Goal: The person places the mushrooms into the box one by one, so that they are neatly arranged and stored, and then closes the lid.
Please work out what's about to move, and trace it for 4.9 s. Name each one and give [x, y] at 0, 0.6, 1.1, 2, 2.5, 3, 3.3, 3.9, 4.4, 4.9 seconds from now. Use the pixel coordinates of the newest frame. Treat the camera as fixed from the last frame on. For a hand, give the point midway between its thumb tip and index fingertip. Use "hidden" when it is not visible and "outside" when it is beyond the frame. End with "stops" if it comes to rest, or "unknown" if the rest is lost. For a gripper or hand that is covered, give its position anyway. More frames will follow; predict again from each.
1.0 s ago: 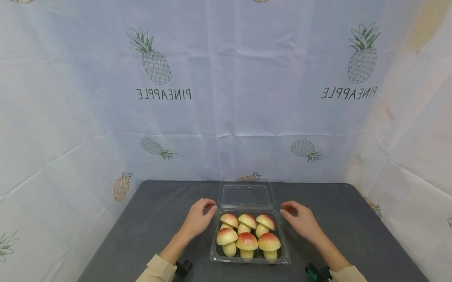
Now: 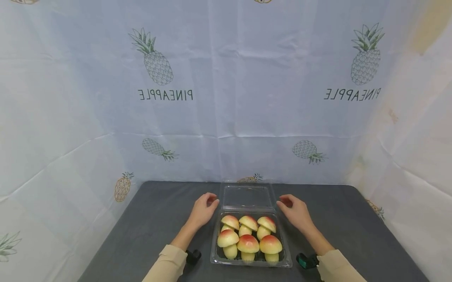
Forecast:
left hand: [217, 201] [218, 201] [219, 202] [219, 198] [218, 193] [217, 188] [218, 185] [216, 186] [214, 190] [214, 203]
right hand: [280, 202] [277, 203] [276, 204] [278, 200] [279, 197] [281, 192] [282, 188] [284, 189] [286, 192] [288, 204]

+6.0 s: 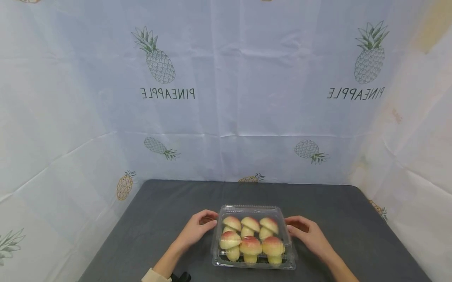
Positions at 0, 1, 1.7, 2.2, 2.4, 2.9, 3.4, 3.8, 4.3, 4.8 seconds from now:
clear plastic clamshell box of mushrooms: [252, 237] [251, 235] [251, 233] [251, 233] [251, 233] [251, 232] [250, 227] [250, 225] stops
left hand: [217, 221] [219, 222] [216, 221] [217, 233] [218, 235] [220, 237] [222, 233] stops
right hand: [288, 225] [284, 227] [285, 226] [287, 234] [288, 237] [288, 241] [285, 239] [283, 235] stops

